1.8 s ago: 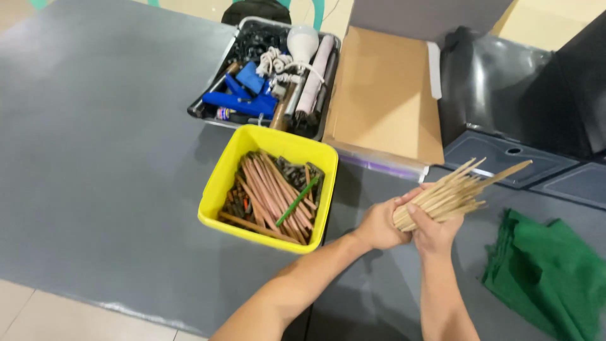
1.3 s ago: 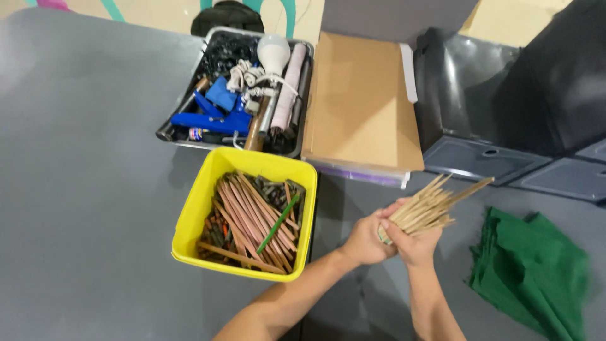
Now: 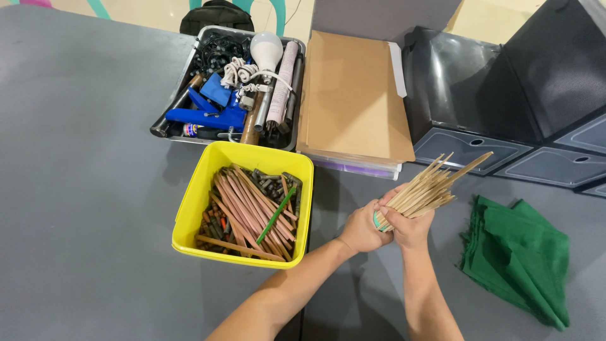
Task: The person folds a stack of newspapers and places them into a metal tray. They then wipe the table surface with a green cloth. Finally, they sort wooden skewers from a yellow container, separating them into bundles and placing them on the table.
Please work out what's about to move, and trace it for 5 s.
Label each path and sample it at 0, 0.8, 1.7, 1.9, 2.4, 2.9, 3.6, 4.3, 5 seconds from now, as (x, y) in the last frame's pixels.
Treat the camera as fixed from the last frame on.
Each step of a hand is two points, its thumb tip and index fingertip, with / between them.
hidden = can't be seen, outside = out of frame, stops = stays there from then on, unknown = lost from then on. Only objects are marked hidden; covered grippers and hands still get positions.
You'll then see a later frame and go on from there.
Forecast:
bundle of wooden skewers with green tie: (413, 199) (416, 195) (430, 210) (429, 209) (466, 209) (505, 187) (495, 198) (494, 198) (508, 219)
left hand: (393, 231)/(385, 210) (397, 230)/(387, 207) (447, 232)/(408, 194) (444, 226)/(407, 192) (472, 218)/(448, 189) (517, 212)/(494, 188) (499, 207)/(485, 176) (490, 197)/(481, 178) (323, 140)/(326, 126)
right hand: (384, 209)/(395, 191) (385, 205)/(397, 187) (410, 195)/(423, 187) (408, 195)/(427, 185) (448, 192)/(455, 186) (484, 187)/(497, 185) (489, 176)/(504, 181) (494, 172)/(498, 170) (332, 120)/(327, 119)

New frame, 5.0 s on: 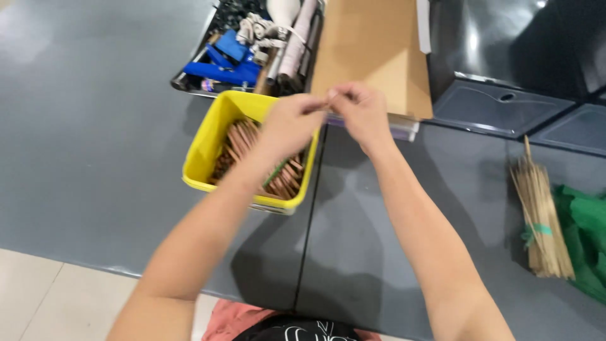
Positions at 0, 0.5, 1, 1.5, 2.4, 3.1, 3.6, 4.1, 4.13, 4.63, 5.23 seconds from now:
bunch of pinkish-brown pencils: (256, 156) (256, 156) (275, 171) (275, 167) (277, 167) (277, 177) (258, 153) stops
green pencil: (276, 170) (292, 170) (303, 157) (283, 133) stops
single wooden skewer: hidden hidden hidden hidden hidden hidden (339, 96) (461, 148) (471, 151) hidden hidden
left hand: (323, 117)/(328, 101) (255, 146)/(271, 131) (253, 167)/(281, 144) (266, 151)/(271, 148) (256, 161)/(279, 146) (256, 168)/(280, 155) (340, 112)/(336, 113) (456, 158)/(462, 158) (468, 162)/(481, 160) (547, 173)/(542, 170) (516, 156)/(514, 141)
right hand: (335, 94)/(330, 93) (293, 161)/(295, 159) (301, 152)/(299, 152) (291, 156)/(294, 153) (289, 161)/(298, 156) (286, 148)/(297, 151) (340, 90)/(333, 93) (461, 153)/(455, 145) (470, 159)/(464, 149) (524, 182)/(529, 180) (492, 152)/(487, 149)

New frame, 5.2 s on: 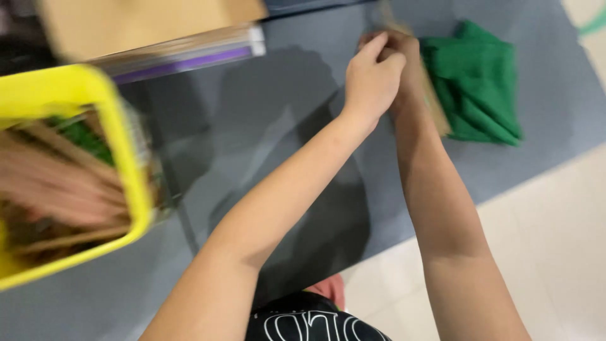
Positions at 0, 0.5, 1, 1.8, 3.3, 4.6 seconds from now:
bunch of pinkish-brown pencils: (57, 185) (57, 185) (22, 168) outside (59, 160) (60, 183)
left hand: (392, 55)/(387, 32) outside outside outside (22, 142)/(44, 135) (46, 173)/(52, 163)
right hand: (370, 50)/(364, 48) (35, 114)/(47, 109) outside outside (42, 163)/(34, 135) (66, 192)/(59, 175)

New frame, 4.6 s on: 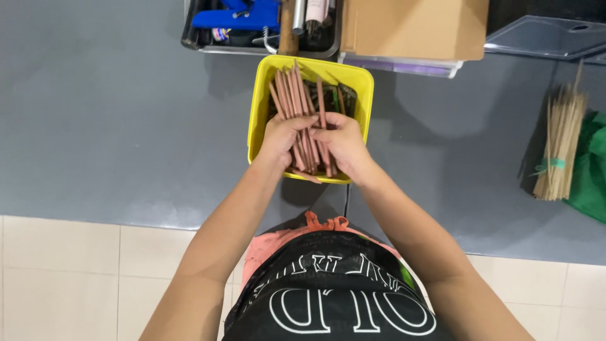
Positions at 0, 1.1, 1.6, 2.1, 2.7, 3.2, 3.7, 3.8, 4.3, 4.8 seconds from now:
yellow plastic container: (311, 119) (311, 119) (311, 119) (311, 119) (293, 108) (217, 119) (155, 155) stops
bunch of pinkish-brown pencils: (298, 119) (281, 117) (268, 112) (268, 101) (278, 111) (216, 120) (194, 126) (194, 124) (185, 125) (208, 141)
left hand: (311, 118)/(311, 112) (295, 114)/(288, 102) (283, 107)/(273, 94) (280, 101)/(269, 85) (286, 117)/(280, 100) (230, 123)/(219, 108) (209, 117)/(200, 104) (209, 116)/(200, 103) (201, 119)/(185, 109) (225, 140)/(215, 125)
right hand: (312, 131)/(310, 119) (297, 121)/(295, 118) (297, 118)/(299, 116) (295, 138)/(296, 140) (304, 127)/(299, 128) (227, 104)/(226, 108) (207, 97)/(194, 82) (206, 100)/(194, 78) (217, 107)/(210, 94) (228, 123)/(226, 124)

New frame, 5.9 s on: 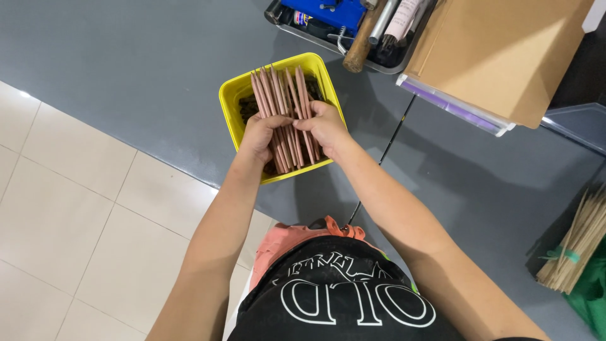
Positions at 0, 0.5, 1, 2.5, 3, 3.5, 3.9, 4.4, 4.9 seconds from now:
bunch of pinkish-brown pencils: (284, 119) (286, 119) (288, 120) (298, 118) (292, 116) (312, 114) (329, 115) (333, 117) (362, 135)
left hand: (286, 119)/(287, 110) (289, 118)/(288, 108) (289, 115)/(290, 108) (298, 119)/(298, 112) (291, 115)/(289, 108) (313, 116)/(309, 109) (329, 116)/(328, 111) (328, 104)/(339, 104) (364, 126)/(368, 123)
right hand: (296, 121)/(296, 111) (298, 123)/(297, 107) (296, 125)/(299, 106) (307, 124)/(309, 106) (307, 121)/(311, 106) (320, 121)/(323, 106) (334, 123)/(339, 106) (331, 123)/(337, 105) (361, 145)/(370, 125)

